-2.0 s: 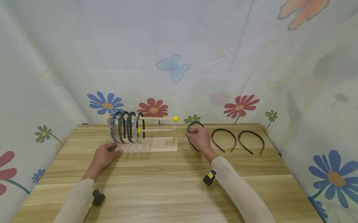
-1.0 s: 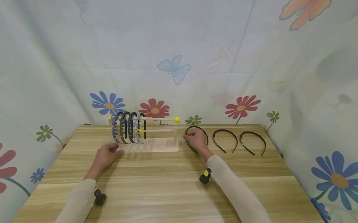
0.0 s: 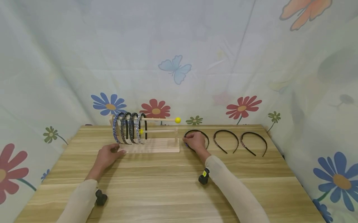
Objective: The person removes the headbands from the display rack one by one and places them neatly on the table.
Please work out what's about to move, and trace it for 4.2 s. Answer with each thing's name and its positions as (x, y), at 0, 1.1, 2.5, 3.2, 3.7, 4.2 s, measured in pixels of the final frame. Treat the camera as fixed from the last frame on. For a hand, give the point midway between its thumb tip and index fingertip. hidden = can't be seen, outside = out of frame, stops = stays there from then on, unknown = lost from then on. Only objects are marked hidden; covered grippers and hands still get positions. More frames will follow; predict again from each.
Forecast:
right hand: (181, 138) (183, 131) (142, 132) (136, 137) (138, 136) (144, 131)

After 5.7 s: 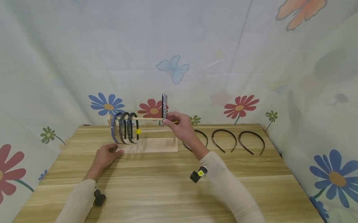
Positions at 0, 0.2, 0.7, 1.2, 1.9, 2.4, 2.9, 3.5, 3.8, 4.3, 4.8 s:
silver rhinestone toothed headband: (164, 108) (169, 108) (177, 108) (192, 109) (215, 115) (232, 120) (246, 131) (260, 143) (264, 150) (268, 160) (268, 167)
right hand: (161, 119) (165, 118) (173, 119) (187, 119) (206, 122) (221, 125) (233, 133) (245, 144) (248, 150) (251, 158) (252, 164)

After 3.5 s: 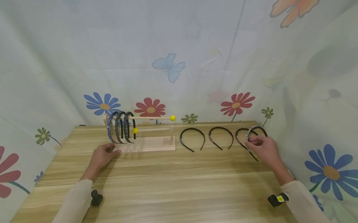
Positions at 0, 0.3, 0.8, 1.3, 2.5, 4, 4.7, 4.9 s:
silver rhinestone toothed headband: (256, 140) (260, 147) (264, 156) (265, 163) (262, 166) stops
right hand: (242, 141) (245, 147) (248, 155) (248, 161) (244, 163) (208, 133) (177, 126) (168, 125)

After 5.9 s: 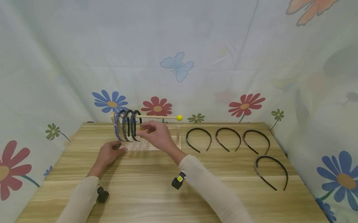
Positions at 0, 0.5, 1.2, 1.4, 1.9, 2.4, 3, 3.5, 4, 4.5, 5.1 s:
dark green-studded toothed headband: (136, 125) (136, 125) (136, 124) (137, 123) (142, 119) (149, 116) (153, 111) (158, 108) (169, 106) (178, 107) (189, 111)
right hand: (136, 129) (130, 130) (131, 131) (133, 130) (139, 126) (144, 125) (148, 120) (153, 116) (163, 114) (171, 113) (179, 115)

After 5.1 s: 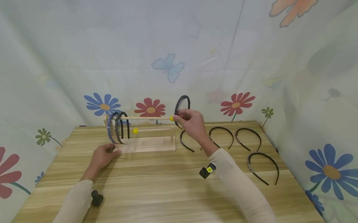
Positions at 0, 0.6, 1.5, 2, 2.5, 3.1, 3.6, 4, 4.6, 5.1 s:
dark green-studded toothed headband: (182, 111) (195, 118) (212, 134) (221, 143) (228, 153) (232, 160) (232, 162) (231, 164) stops
right hand: (172, 115) (182, 119) (197, 133) (205, 142) (212, 149) (215, 156) (214, 158) (213, 159) (213, 159) (214, 154)

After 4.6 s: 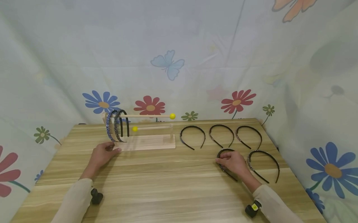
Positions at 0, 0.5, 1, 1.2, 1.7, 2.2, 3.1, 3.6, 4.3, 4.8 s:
dark gray toothed headband: (121, 125) (121, 125) (121, 125) (121, 125) (121, 125) (121, 125) (121, 125) (121, 124) (122, 123) (131, 120)
right hand: (213, 158) (214, 152) (205, 138) (196, 133) (168, 127) (141, 128) (117, 132) (114, 132) (117, 131) (126, 127)

